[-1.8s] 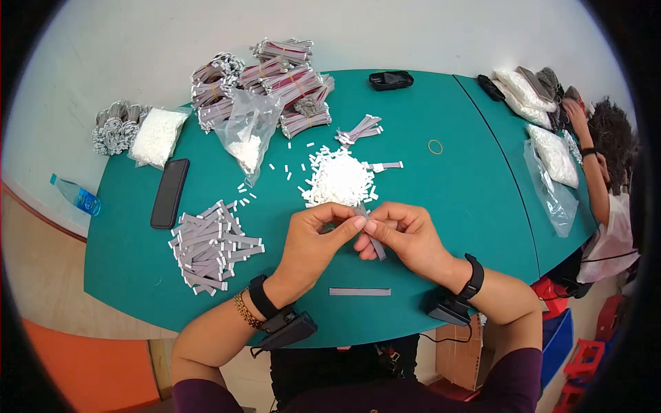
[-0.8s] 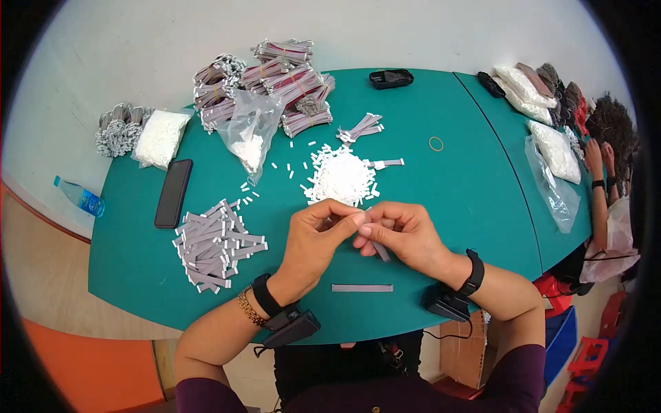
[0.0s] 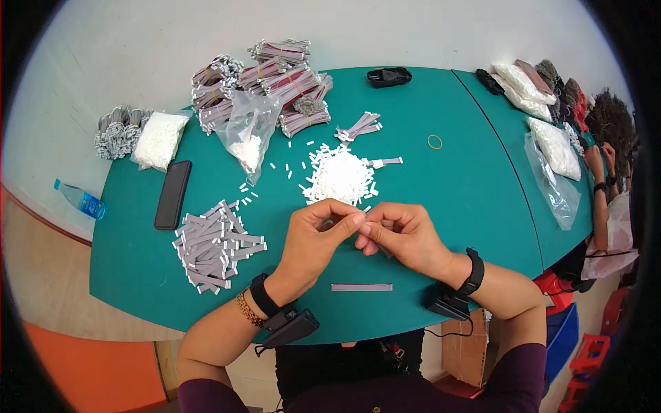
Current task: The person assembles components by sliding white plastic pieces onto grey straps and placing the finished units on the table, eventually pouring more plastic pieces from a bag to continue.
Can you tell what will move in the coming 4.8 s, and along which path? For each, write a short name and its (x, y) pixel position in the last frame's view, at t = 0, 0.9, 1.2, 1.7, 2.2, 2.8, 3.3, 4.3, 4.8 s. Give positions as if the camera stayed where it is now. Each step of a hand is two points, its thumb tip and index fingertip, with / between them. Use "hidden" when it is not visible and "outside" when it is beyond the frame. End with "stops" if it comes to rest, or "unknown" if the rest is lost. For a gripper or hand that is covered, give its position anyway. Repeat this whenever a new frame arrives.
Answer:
grey flat strap: (376, 235) (386, 225) (385, 226) (388, 232) stops
small white plastic piece: hidden hidden hidden (351, 211) (359, 221) (359, 222) stops
left hand: (360, 219)/(360, 218) (341, 223)/(347, 212) (343, 223)/(347, 213) (349, 217)/(353, 203) (353, 228)/(359, 213) (354, 229)/(360, 215) stops
right hand: (365, 226)/(361, 233) (375, 214)/(370, 221) (374, 215)/(369, 221) (373, 221)/(369, 228) (371, 230)/(366, 238) (370, 232)/(365, 240) (370, 232)/(365, 239) (371, 230)/(367, 240) (370, 231)/(373, 245)

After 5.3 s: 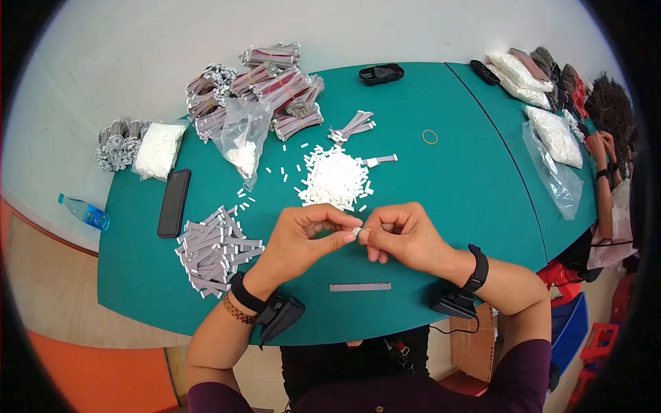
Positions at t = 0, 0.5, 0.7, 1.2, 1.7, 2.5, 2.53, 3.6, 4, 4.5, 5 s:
grey flat strap: (380, 233) (378, 234) (379, 234) (380, 233) (380, 234) (379, 231) (378, 231) (379, 230) (362, 221) (375, 213) (368, 236)
small white plastic piece: (355, 230) (354, 231) (354, 233) (354, 234) (354, 235) (352, 230) (351, 229) (348, 228) (356, 234) (367, 242) (383, 256)
left hand: (353, 236)/(356, 224) (347, 235)/(354, 223) (347, 237)/(355, 227) (348, 237)/(355, 226) (349, 239)/(356, 228) (347, 237)/(353, 222) (347, 238)/(352, 222) (346, 235)/(351, 221) (339, 219)/(338, 214) (362, 254)/(357, 241) (348, 222)/(351, 215)
right hand: (363, 234)/(368, 247) (360, 237)/(362, 248) (360, 238)/(361, 250) (360, 237)/(362, 250) (361, 236)/(361, 249) (359, 233)/(358, 246) (359, 234)/(358, 247) (361, 231)/(363, 246) (364, 219)/(363, 225) (379, 194)/(369, 200) (358, 227)/(352, 236)

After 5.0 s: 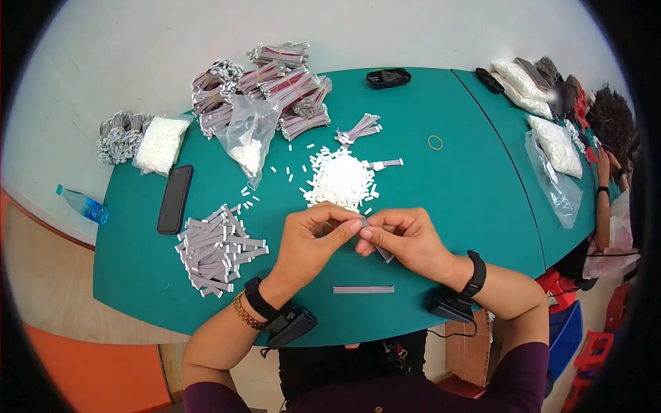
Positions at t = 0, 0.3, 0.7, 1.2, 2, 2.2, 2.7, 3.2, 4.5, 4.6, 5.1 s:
grey flat strap: (376, 240) (376, 240) (376, 241) (387, 230) (384, 233) (383, 234) (381, 236) stops
small white plastic piece: hidden hidden hidden hidden (362, 228) (360, 227) (352, 227) (350, 220) (357, 226) stops
left hand: (357, 225)/(359, 218) (358, 226)/(360, 221) (359, 225)/(359, 223) (335, 217)/(334, 209) (358, 232)/(357, 223) (358, 231)/(358, 220) (350, 224)/(354, 218) (346, 223)/(355, 211) (352, 227)/(362, 220) stops
right hand: (367, 230)/(360, 238) (366, 230)/(360, 238) (364, 233)/(359, 241) (376, 214)/(368, 222) (375, 219)/(368, 230) (375, 220)/(368, 232) (373, 226)/(364, 235) (371, 229)/(364, 240) (369, 236)/(364, 247) stops

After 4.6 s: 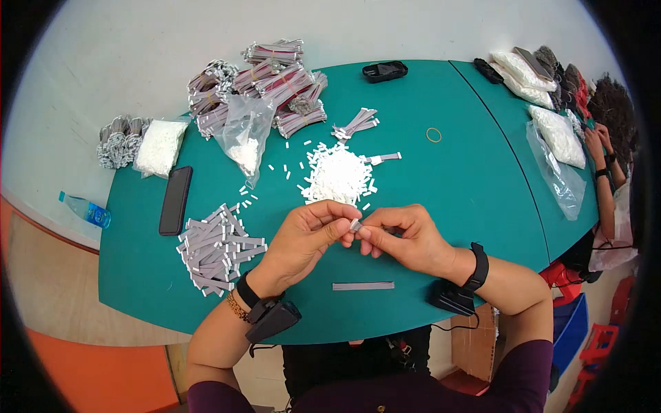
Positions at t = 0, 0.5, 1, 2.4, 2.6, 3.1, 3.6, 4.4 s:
grey flat strap: (376, 236) (377, 236) (378, 237) (383, 235) (383, 235) (381, 234) (228, 222) hidden
small white plastic piece: (353, 222) (355, 224) hidden (358, 229) (359, 231) (355, 225) (194, 228) hidden
right hand: (365, 232)/(362, 243) (365, 232)/(362, 243) (366, 230)/(362, 243) (366, 235)/(364, 247) (365, 235)/(364, 251) (366, 226)/(364, 247) (361, 291)/(362, 277) (365, 283)/(365, 278)

